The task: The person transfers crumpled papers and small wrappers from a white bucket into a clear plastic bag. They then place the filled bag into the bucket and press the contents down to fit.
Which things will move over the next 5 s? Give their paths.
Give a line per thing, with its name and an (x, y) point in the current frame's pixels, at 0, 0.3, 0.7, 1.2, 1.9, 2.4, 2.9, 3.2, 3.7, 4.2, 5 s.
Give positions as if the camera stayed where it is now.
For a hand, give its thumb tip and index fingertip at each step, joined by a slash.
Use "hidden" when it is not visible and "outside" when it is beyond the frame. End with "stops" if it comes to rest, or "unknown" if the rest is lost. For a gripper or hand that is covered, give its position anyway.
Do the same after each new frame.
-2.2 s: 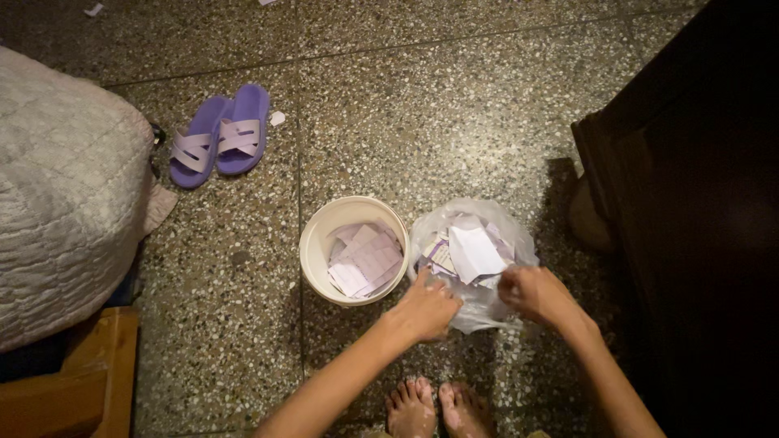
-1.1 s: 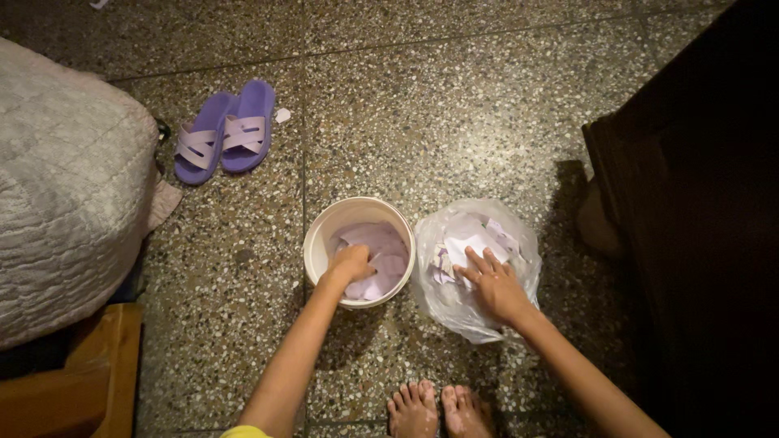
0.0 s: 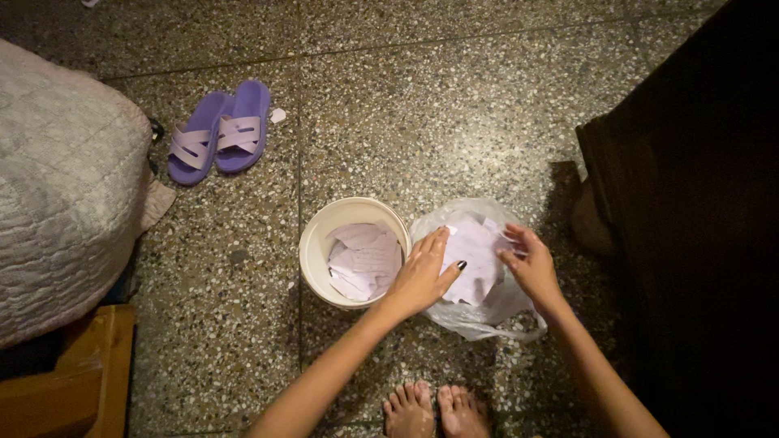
handful of paper scraps: hidden hidden hidden hidden hidden hidden (378, 262) (379, 262) (425, 232) (475, 270) (469, 260)
left hand: (459, 264)/(447, 226) (387, 226)/(398, 220) (372, 278)/(355, 224) (358, 263)/(360, 260) (431, 264)/(431, 258) (373, 235)/(366, 220) (361, 263)/(363, 245) (358, 250)/(363, 251) (390, 260)/(393, 259) (451, 285)/(462, 255) (386, 230)/(385, 228)
right hand: (501, 252)/(506, 227) (462, 280)/(461, 247) (458, 300)/(447, 270) (463, 299)/(447, 267) (455, 286)/(447, 252) (461, 304)/(463, 264) (460, 304)/(461, 263) (462, 304)/(462, 263) (455, 284)/(467, 239) (475, 280)/(472, 261) (453, 307)/(447, 266)

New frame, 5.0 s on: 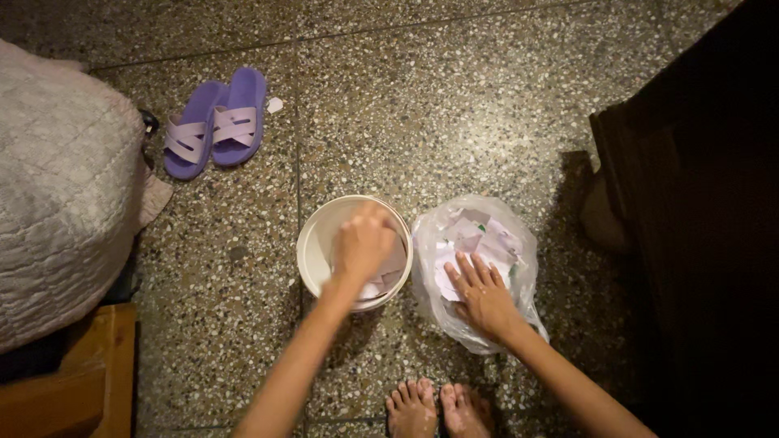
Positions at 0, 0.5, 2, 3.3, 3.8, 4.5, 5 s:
blue wrapper: hidden hidden hidden hidden hidden (424, 288) (438, 257)
white paper sheet: hidden hidden hidden hidden hidden (405, 302) (354, 322)
handful of white paper pieces: (382, 268) (380, 261) (471, 257) (472, 259) (472, 259) hidden hidden
left hand: (386, 229)/(385, 227) (379, 279)/(360, 227) (440, 255)/(449, 239) (364, 243)/(370, 229) (364, 248)/(376, 224) (475, 266)/(498, 230) (466, 307)/(463, 261)
right hand: (455, 306)/(449, 265) (453, 311)/(450, 266) (489, 263)/(493, 240) (460, 310)/(450, 272) (457, 309)/(448, 265) (521, 259)/(517, 225) (485, 292)/(467, 251)

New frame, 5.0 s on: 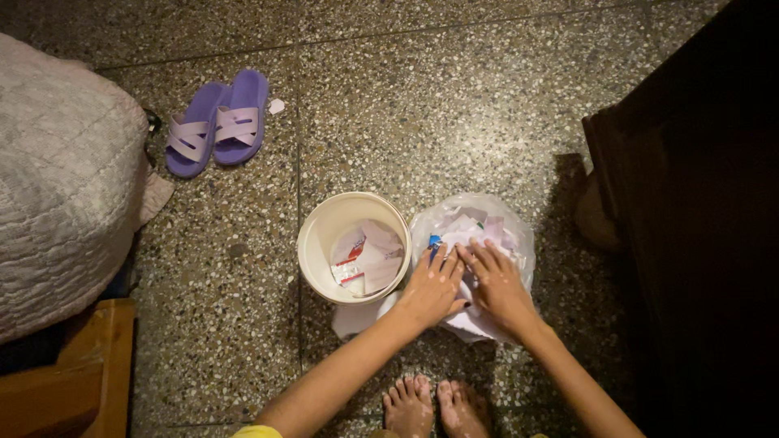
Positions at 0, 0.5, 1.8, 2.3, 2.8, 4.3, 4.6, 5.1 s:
white paper sheet: (355, 319) (355, 319) (365, 317) (365, 320) (365, 325) (473, 268) stops
left hand: (462, 304)/(460, 259) (437, 290)/(447, 277) (365, 339)/(362, 312) (373, 344)/(367, 308) (376, 342)/(365, 305) (370, 241)/(353, 213) (372, 275)/(375, 217) (360, 272)/(366, 245)
right hand: (481, 289)/(464, 249) (477, 286)/(472, 252) (466, 311)/(474, 288) (499, 320)/(492, 314) (473, 280)/(465, 243) (471, 303)/(458, 272) stops

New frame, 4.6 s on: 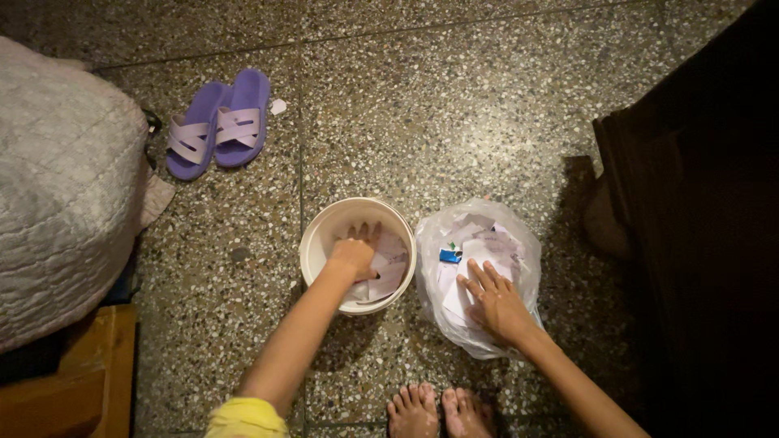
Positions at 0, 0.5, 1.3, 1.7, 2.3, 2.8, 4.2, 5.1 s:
bunch of papers with colourful wrappers: (379, 270) (379, 272) (379, 274) (382, 272) (454, 251) (482, 273) (476, 265) (476, 265)
crumpled pale papers: hidden hidden hidden hidden hidden (369, 258) (395, 268) (396, 277)
left hand: (375, 279)/(377, 220) (362, 275)/(368, 247) (395, 260)/(387, 261) (377, 253)/(381, 242) (417, 253)/(422, 213) (462, 278)/(443, 242) (413, 254)/(412, 254) (388, 284)/(403, 261)
right hand: (474, 310)/(460, 275) (475, 310)/(461, 275) (474, 311)/(461, 276) (476, 311)/(461, 274) (471, 294)/(484, 225) (521, 268)/(517, 240) (461, 306)/(467, 275) (478, 299)/(472, 275)

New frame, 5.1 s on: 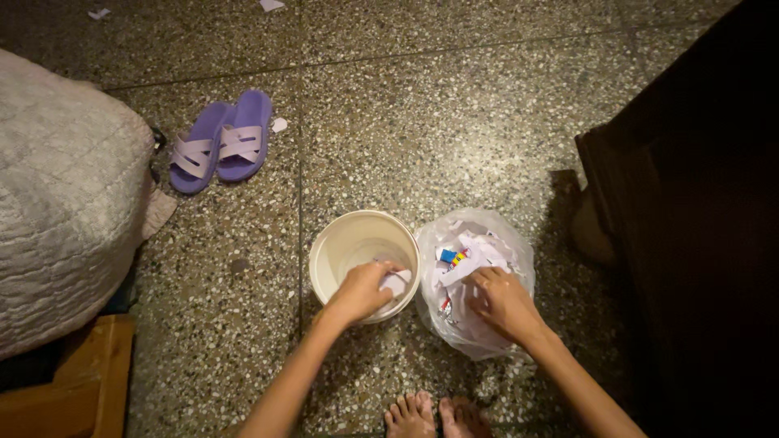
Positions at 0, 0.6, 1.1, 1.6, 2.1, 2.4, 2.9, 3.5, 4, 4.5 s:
white plastic bucket: (365, 264) (365, 264) (365, 264) (365, 264) (365, 264) (365, 264) (365, 264) (365, 264) (309, 230) (305, 227)
clear plastic bag: (476, 281) (476, 281) (476, 281) (476, 281) (476, 281) (476, 281) (476, 281) (474, 280) (458, 275) (456, 284)
crumpled pale papers: (393, 283) (486, 271) (474, 269) (474, 269) (474, 269) (474, 269) hidden hidden hidden hidden
small torn paper piece: hidden (386, 275) (386, 275) (386, 275) (391, 288) (390, 253) (466, 254) (478, 282) stops
left hand: (385, 290)/(400, 268) (473, 279)/(474, 242) (403, 259)/(415, 254) (372, 274)/(370, 248) (381, 282)/(383, 268) (376, 266)/(381, 253) (449, 270)/(449, 241) (436, 312)/(443, 280) (387, 267)/(371, 237) (406, 259)/(398, 238)
right hand: (473, 304)/(467, 281) (506, 254)/(502, 239) (461, 310)/(458, 268) (458, 304)/(451, 263) (460, 305)/(449, 263) (461, 305)/(453, 265) (498, 280)/(488, 259) (509, 293)/(536, 255) (494, 262)/(487, 250) (517, 283)/(517, 253)

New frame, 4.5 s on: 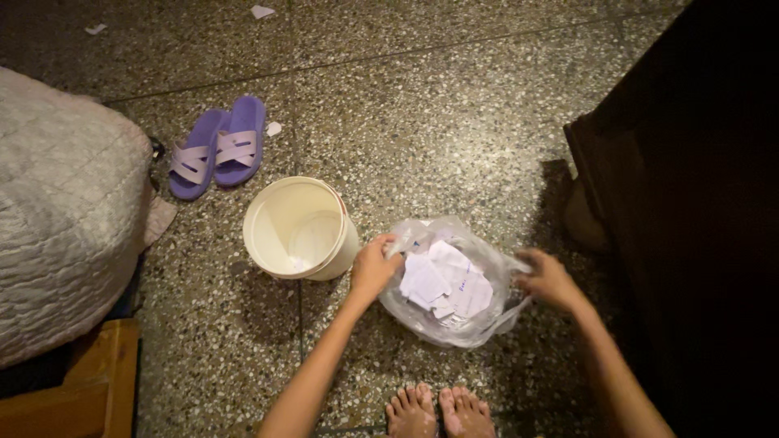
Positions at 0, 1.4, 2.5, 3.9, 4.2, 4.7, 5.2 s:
white plastic bucket: (301, 229) (301, 229) (301, 229) (301, 229) (301, 229) (333, 266) (330, 263)
left hand: (399, 258)/(392, 238) (418, 333)/(420, 284) (402, 293)/(414, 268) (401, 266)/(394, 239) (341, 252)/(328, 230) (373, 298)/(372, 275) (366, 301)/(366, 273)
right hand: (512, 279)/(512, 249) (456, 315)/(445, 279) (466, 304)/(457, 267) (523, 240)/(525, 221) (521, 245)/(521, 227) (528, 247)/(530, 229) (522, 246)/(522, 231)

